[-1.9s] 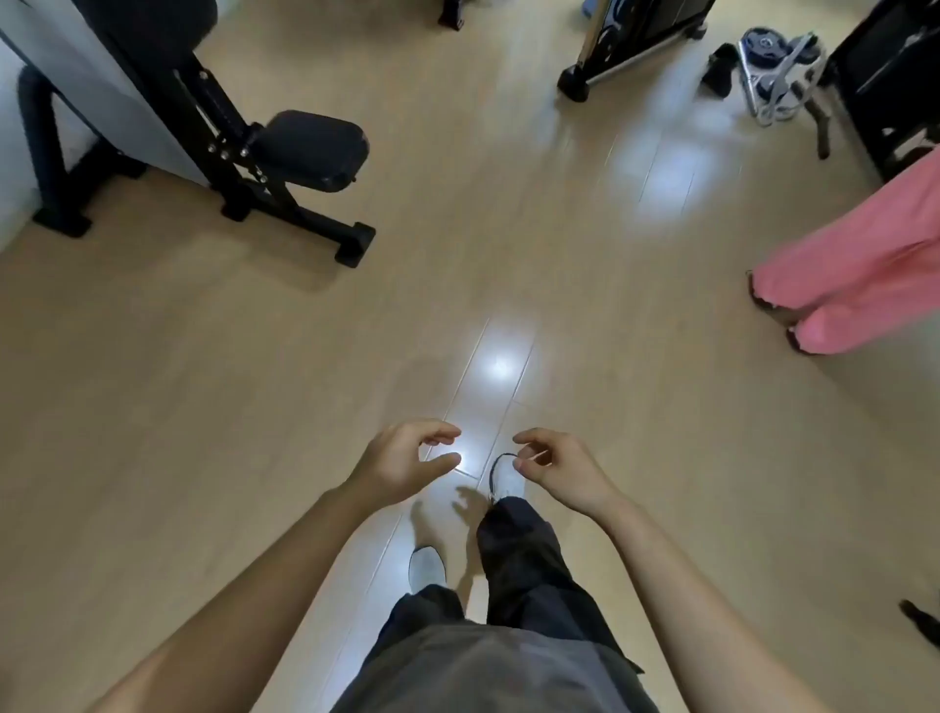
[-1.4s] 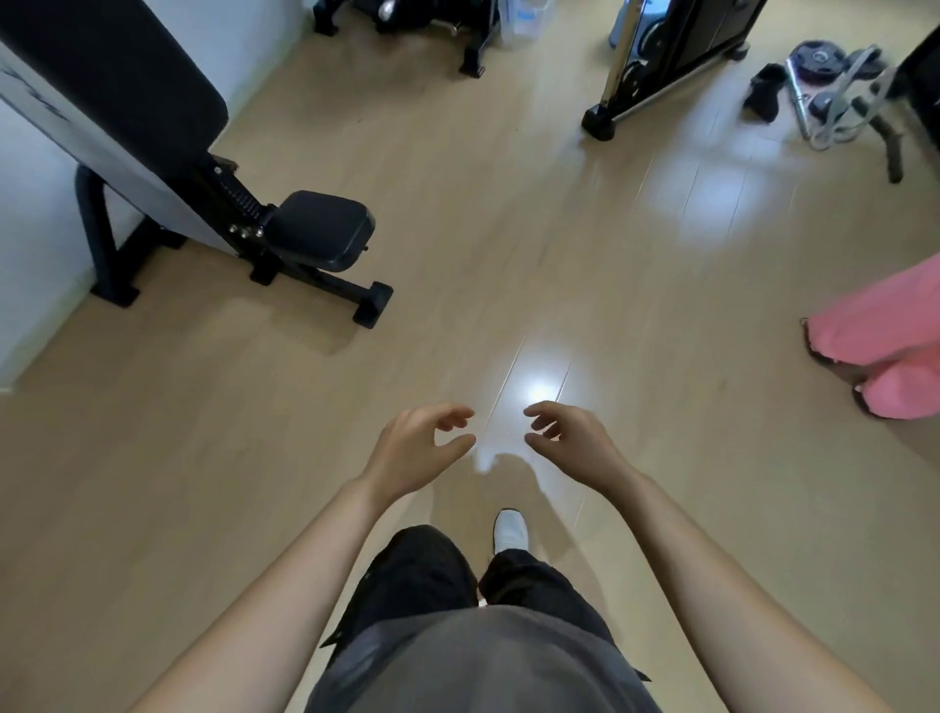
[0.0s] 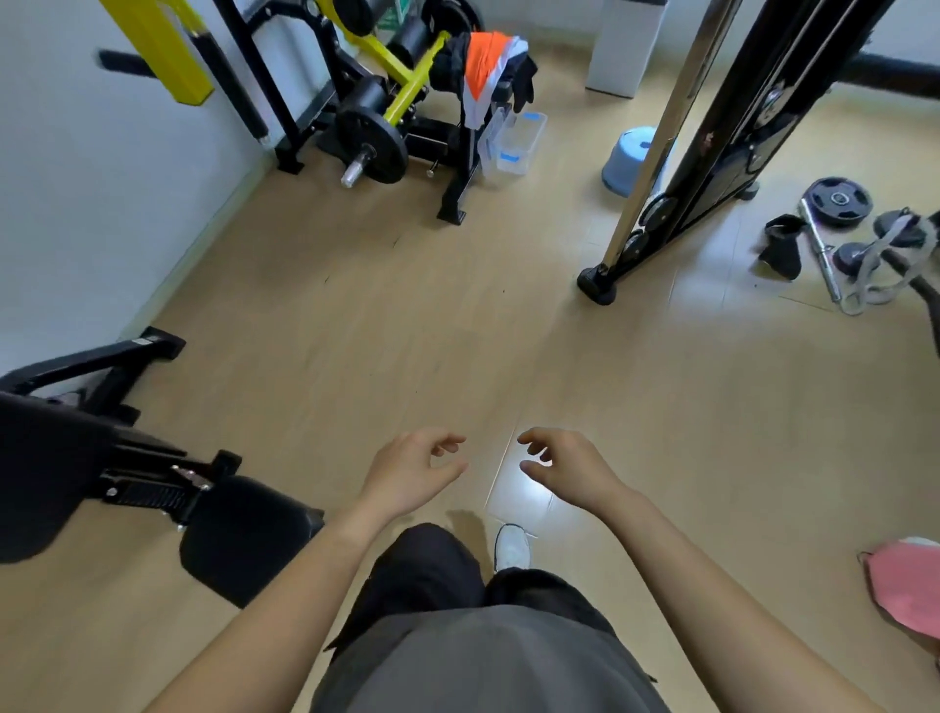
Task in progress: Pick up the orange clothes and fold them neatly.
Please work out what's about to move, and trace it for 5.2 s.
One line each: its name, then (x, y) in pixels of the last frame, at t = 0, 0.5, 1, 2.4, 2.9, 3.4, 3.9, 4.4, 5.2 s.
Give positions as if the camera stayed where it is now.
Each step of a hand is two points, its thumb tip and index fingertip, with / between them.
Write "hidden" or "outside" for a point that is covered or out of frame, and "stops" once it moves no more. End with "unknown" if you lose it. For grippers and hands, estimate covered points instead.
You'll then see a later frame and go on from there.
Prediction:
orange tank top: (483, 57) (483, 57) (483, 57) (483, 57) (483, 57) (483, 57) (483, 57) (487, 44) outside
left hand: (465, 459)/(465, 438) (443, 276)/(444, 268) (455, 138)/(456, 135) outside outside outside (502, 28)/(491, 37) (507, 32)/(504, 35) outside
right hand: (524, 464)/(520, 442) (491, 278)/(491, 267) (500, 154)/(501, 148) outside outside outside (509, 20)/(495, 26) (512, 17)/(512, 14) outside

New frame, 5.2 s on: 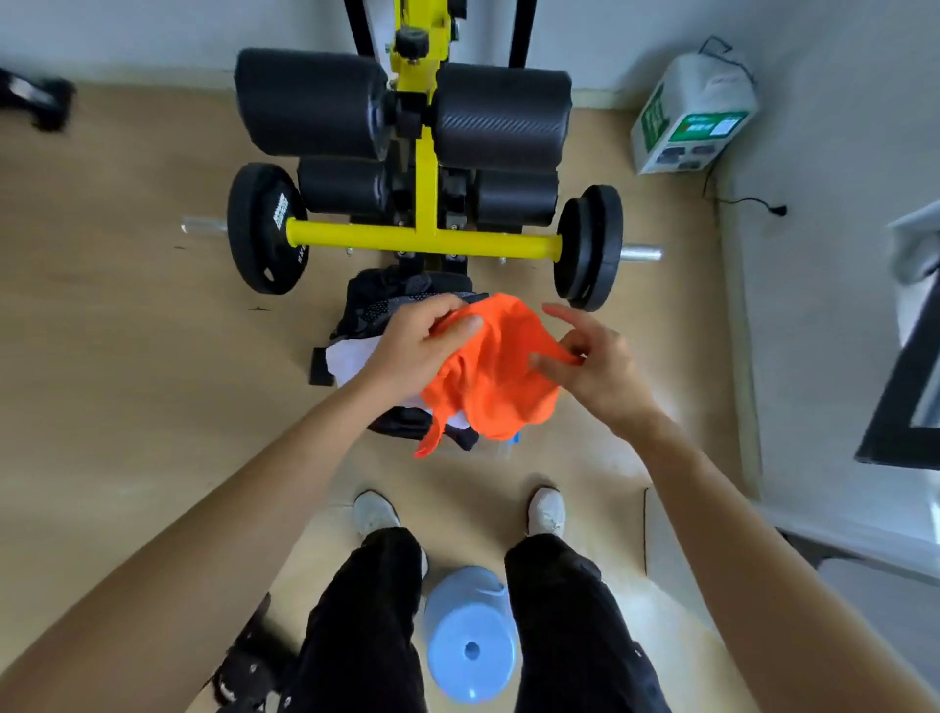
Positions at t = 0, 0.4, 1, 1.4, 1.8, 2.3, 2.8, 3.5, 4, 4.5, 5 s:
orange tank top: (495, 368) (552, 389) (510, 420) (514, 455) (517, 484) (499, 465) (481, 452) (509, 432) (530, 436) (544, 426) (546, 430)
left hand: (477, 321)/(471, 335) (544, 409)/(538, 401) (525, 421)/(522, 415) (519, 468)/(523, 469) (502, 519)/(498, 498) (452, 509)/(441, 502) (483, 448)/(481, 438) (493, 465)/(492, 446) (510, 468)/(525, 455) (501, 458)/(517, 444) (503, 467)/(500, 457)
right hand: (532, 357)/(541, 313) (592, 372)/(600, 378) (544, 416)/(548, 407) (520, 475)/(521, 468) (520, 488)/(519, 480) (551, 446)/(555, 440) (482, 455)/(473, 435) (535, 415)/(537, 414) (555, 422)/(559, 429) (568, 425)/(572, 425) (579, 419)/(585, 422)

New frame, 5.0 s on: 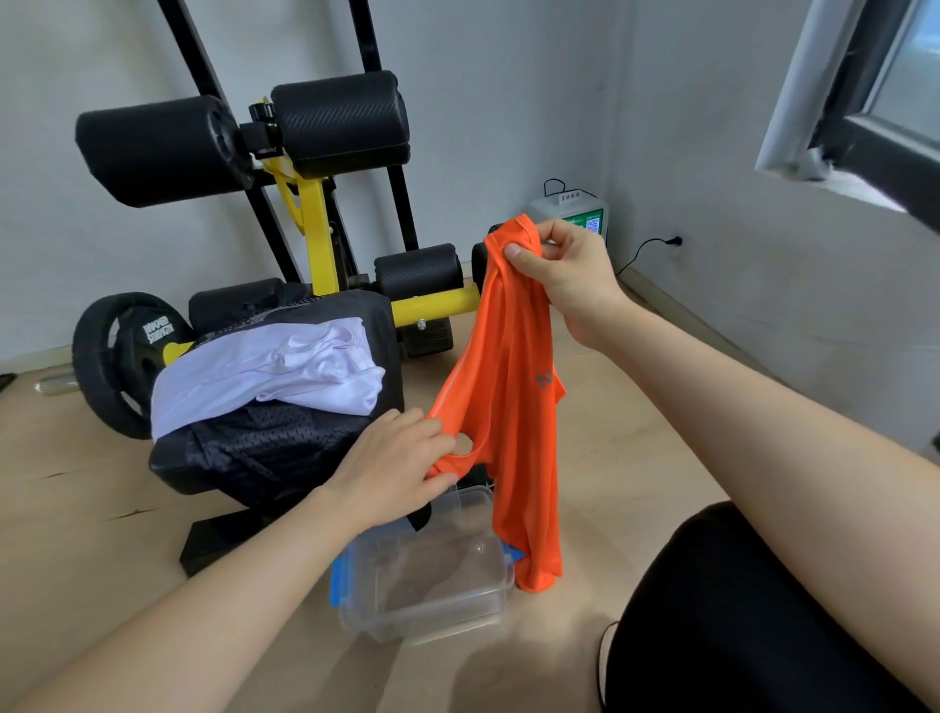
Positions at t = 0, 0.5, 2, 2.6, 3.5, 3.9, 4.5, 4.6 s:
orange tank top: (513, 404) (498, 419) (320, 436) (282, 374) (286, 406) (298, 428) (288, 418) (286, 417)
left hand: (457, 478)/(446, 463) (409, 424)/(376, 417) (32, 202)/(29, 209) (128, 222)/(120, 229) (171, 344)/(170, 334) (251, 409)/(255, 389) (328, 493)/(327, 431) (329, 485)/(329, 428)
right hand: (507, 250)/(518, 249) (543, 251)/(550, 251) (351, 170)/(374, 190) (316, 177)/(322, 183) (373, 294)/(351, 294) (397, 343)/(391, 332) (404, 506)/(416, 493) (417, 506)/(422, 501)

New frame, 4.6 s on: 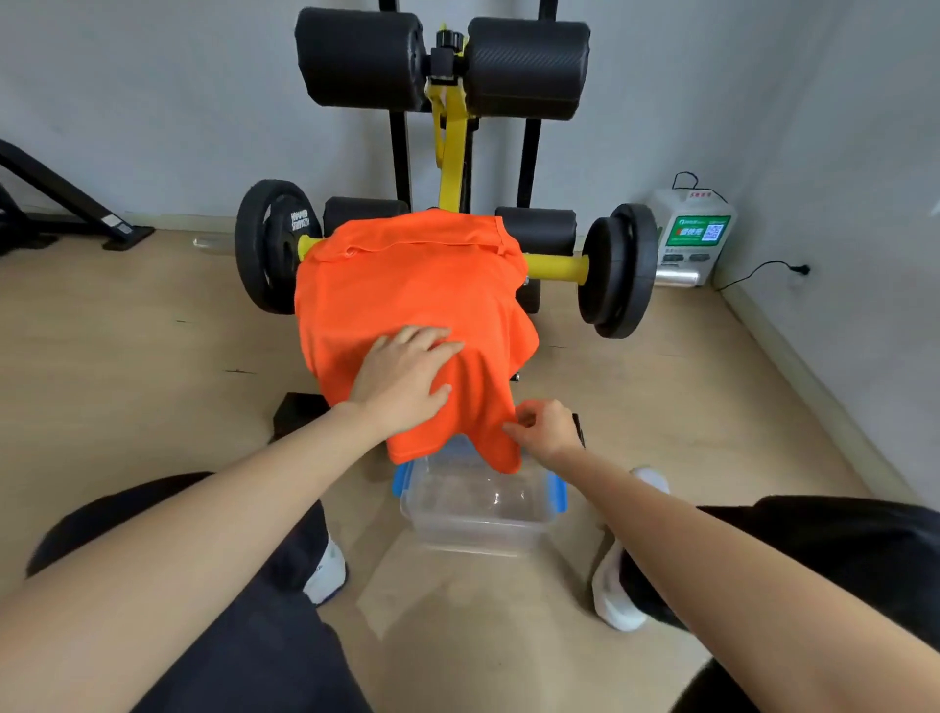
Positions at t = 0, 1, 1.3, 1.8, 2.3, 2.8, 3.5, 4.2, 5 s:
orange tank top: (423, 320) (433, 319) (431, 320) (439, 346) (430, 325) (432, 304) (440, 302) (398, 284) (394, 283)
left hand: (449, 386)/(459, 340) (521, 392)/(524, 392) (496, 398)/(501, 398) (502, 444)/(507, 451) (483, 413)/(479, 425) (452, 303)/(451, 311) (454, 234)/(448, 238) (402, 333)/(355, 340) (346, 288)/(340, 289)
right hand: (504, 431)/(509, 428) (533, 357)/(535, 355) (535, 380)/(533, 367) (501, 466)/(510, 407) (519, 410)/(508, 412) (531, 326)/(531, 320) (533, 258)/(532, 256) (414, 301)/(410, 285) (371, 296)/(374, 287)

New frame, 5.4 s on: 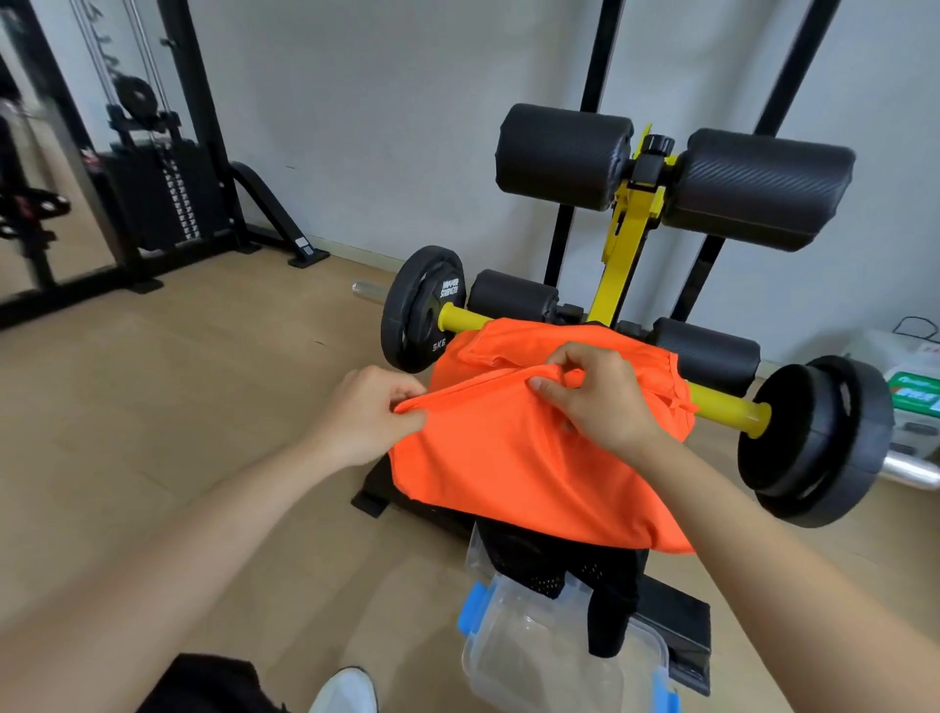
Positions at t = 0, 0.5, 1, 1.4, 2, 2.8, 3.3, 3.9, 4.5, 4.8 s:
orange tank top: (532, 438) (531, 423) (559, 428) (574, 431) (555, 430) (572, 430) (570, 413) (610, 397) (602, 404) (620, 428)
left hand: (424, 417)/(433, 419) (413, 368)/(415, 352) (530, 343)/(512, 367) (520, 372)/(517, 363) (474, 356)/(474, 357) (532, 451)/(525, 433) (598, 501)/(586, 495) (609, 422)/(612, 427) (593, 418)/(593, 427) (599, 434)/(597, 443)
right hand: (533, 378)/(548, 380) (561, 366)/(564, 346) (652, 406)/(649, 397) (709, 387)/(708, 379) (652, 428)/(640, 397) (635, 475)/(631, 435) (617, 549)/(620, 490) (618, 484)/(655, 453) (710, 498)/(703, 499) (751, 514)/(740, 516)

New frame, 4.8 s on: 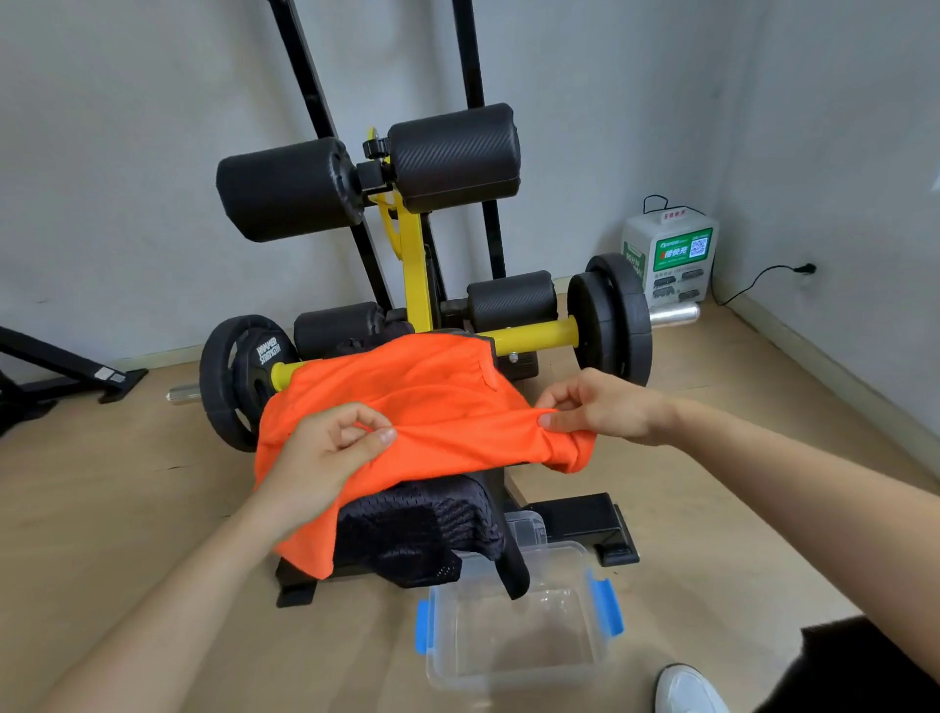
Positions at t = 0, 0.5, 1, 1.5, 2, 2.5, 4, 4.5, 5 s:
orange tank top: (411, 415) (420, 396) (405, 393) (362, 404) (329, 412) (334, 397) (375, 407) (382, 404) (395, 400)
left hand: (390, 432)/(389, 440) (385, 341)/(386, 344) (384, 352)/(384, 337) (373, 475)/(325, 467) (272, 426)/(281, 433) (225, 361)/(215, 350) (300, 483)/(316, 466) (474, 458)/(484, 428) (484, 461)/(470, 463)
right hand: (542, 423)/(539, 428) (532, 349)/(530, 348) (501, 342)/(497, 331) (388, 418)/(369, 395) (351, 395)/(350, 397) (340, 351)/(320, 338) (469, 432)/(467, 422) (510, 439)/(522, 415) (552, 419)/(549, 410)

